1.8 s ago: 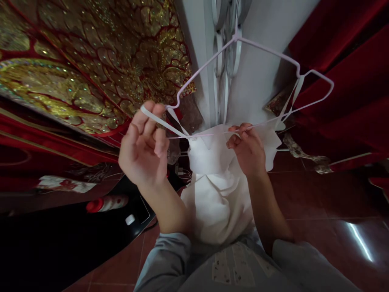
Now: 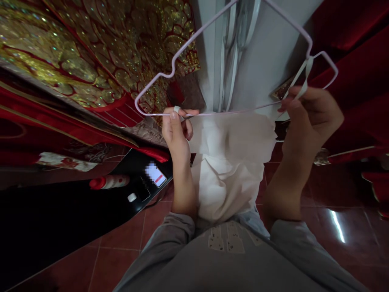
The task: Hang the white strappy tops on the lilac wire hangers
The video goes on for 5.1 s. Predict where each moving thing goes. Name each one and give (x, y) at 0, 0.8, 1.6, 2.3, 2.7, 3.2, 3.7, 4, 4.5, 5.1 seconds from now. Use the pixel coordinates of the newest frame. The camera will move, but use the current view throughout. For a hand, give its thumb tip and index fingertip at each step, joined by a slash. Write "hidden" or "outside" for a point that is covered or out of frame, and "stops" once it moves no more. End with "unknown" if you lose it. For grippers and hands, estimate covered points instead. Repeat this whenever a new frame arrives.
lilac wire hanger: (240, 63) (253, 64) (263, 66) (266, 64) (264, 61) (252, 62) (250, 62) (248, 64) (250, 61) (255, 66)
white strappy top: (229, 162) (223, 163) (219, 167) (218, 167) (220, 164) (227, 165) (231, 162) (229, 164) (225, 164) (222, 165)
left hand: (171, 108)/(182, 119) (181, 112)/(190, 122) (146, 116)/(142, 108) (173, 83)/(166, 89) (179, 107)/(183, 112) (175, 106)/(180, 114) (173, 105)/(179, 114) (168, 102)/(174, 113) (175, 107)/(179, 116) (192, 126)/(195, 134)
right hand: (287, 101)/(291, 92) (259, 116)/(258, 111) (272, 110)/(263, 115) (270, 110)/(261, 115) (267, 110)/(259, 114) (328, 108)/(337, 96) (326, 73)/(334, 56) (285, 85)/(313, 66) (248, 124)/(245, 121) (244, 119)/(244, 120)

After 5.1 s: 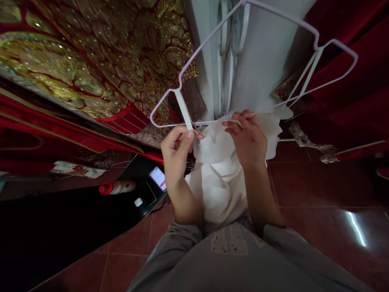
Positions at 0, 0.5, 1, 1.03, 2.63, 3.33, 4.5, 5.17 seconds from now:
lilac wire hanger: (250, 69) (252, 67) (248, 66) (247, 67) (244, 68) (258, 61) (254, 68) (252, 69)
white strappy top: (224, 166) (222, 165) (226, 166) (226, 166) (231, 162) (224, 165) (220, 166) (227, 165)
left hand: (192, 129)/(196, 137) (137, 122)/(135, 113) (186, 116)/(192, 122) (185, 116)/(191, 122) (178, 113)/(184, 119) (176, 120)/(178, 119) (187, 99)/(170, 109) (177, 119)/(185, 122)
right hand: (243, 120)/(244, 121) (246, 120)/(244, 121) (275, 122)/(274, 117) (282, 124)/(283, 118) unknown

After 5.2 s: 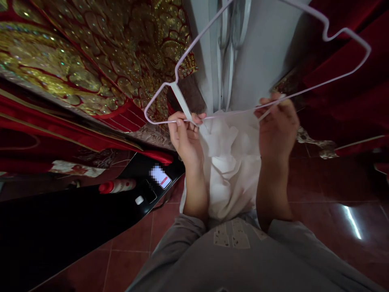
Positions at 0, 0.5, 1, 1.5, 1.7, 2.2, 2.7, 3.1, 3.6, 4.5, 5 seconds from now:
lilac wire hanger: (254, 63) (247, 61) (240, 62) (244, 62) (246, 63) (254, 62) (251, 65) (251, 62) (248, 62) (248, 60) (252, 56)
left hand: (177, 116)/(186, 119) (172, 115)/(181, 119) (167, 114)/(177, 119) (173, 113)/(179, 119) (173, 115)/(180, 120) (184, 123)/(195, 128) (111, 109)/(137, 92) (157, 118)/(169, 110) (186, 114)/(191, 119) (187, 116)/(191, 120) (188, 117)/(194, 122)
right hand: (277, 102)/(275, 102) (349, 61)/(355, 45) (286, 84)/(300, 56) (254, 123)/(258, 121) (231, 133)/(239, 115) (241, 125)/(246, 118) (239, 123)/(244, 119) (239, 123)/(243, 119) (304, 105)/(301, 101) (296, 99)/(293, 103) (343, 52)/(357, 18)

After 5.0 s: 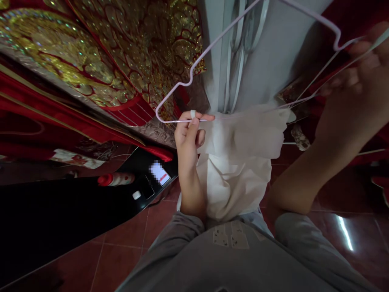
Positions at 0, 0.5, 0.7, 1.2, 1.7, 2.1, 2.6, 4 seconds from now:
lilac wire hanger: (264, 62) (261, 63) (266, 62) (278, 60) (270, 63) (260, 69) (260, 68) (258, 66)
left hand: (197, 115)/(200, 121) (195, 115)/(197, 118) (197, 114)/(196, 115) (198, 117)/(190, 108) (161, 122)/(160, 116) (180, 111)/(160, 95) (187, 90)/(183, 90) (170, 108)/(172, 111)
right hand: (352, 65)/(368, 34) (335, 109)/(351, 94) (290, 117)/(289, 108) (299, 98)/(288, 98) (289, 97)/(285, 103) (282, 102)/(274, 109) (282, 103)/(274, 110) (354, 74)/(356, 65)

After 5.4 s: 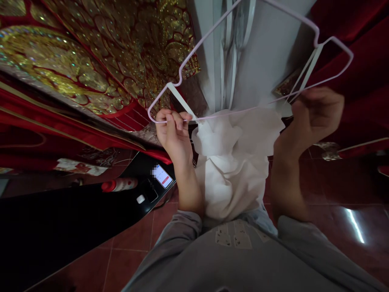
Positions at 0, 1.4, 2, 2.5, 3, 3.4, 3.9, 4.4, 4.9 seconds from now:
lilac wire hanger: (249, 63) (256, 66) (247, 64) (251, 62) (251, 61) (252, 62) (270, 57) (260, 59) (264, 61)
white strappy top: (232, 162) (224, 164) (230, 163) (232, 163) (237, 161) (230, 162) (227, 163) stops
left hand: (168, 112)/(171, 114) (126, 117)/(131, 99) (186, 119)/(191, 120) (193, 118)/(197, 123) (190, 118)/(196, 124) (192, 116)/(198, 124) (182, 127)/(170, 117) (183, 109)/(165, 94) (177, 92)/(176, 104)
right hand: (294, 103)/(300, 105) (255, 110)/(259, 112) (266, 117)/(266, 115) (283, 107)/(285, 108) (341, 47)/(357, 14) (284, 103)/(284, 97) (273, 100)/(263, 110) (269, 100)/(261, 111) (268, 102)/(260, 113)

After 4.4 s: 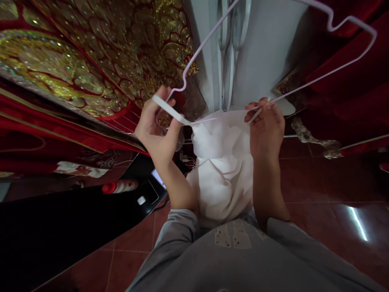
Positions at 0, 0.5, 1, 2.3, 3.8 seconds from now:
lilac wire hanger: (257, 58) (261, 60) (251, 62) (242, 63) (254, 63)
white strappy top: (222, 164) (224, 165) (225, 163) (231, 162) (224, 165)
left hand: (180, 110)/(161, 96) (174, 93)/(174, 105) (187, 110)/(184, 118) (180, 103)/(178, 116) (116, 125)/(131, 105)
right hand: (267, 99)/(259, 111) (266, 101)/(258, 113) (280, 103)/(272, 98) (285, 86)/(314, 34) (258, 116)/(256, 115)

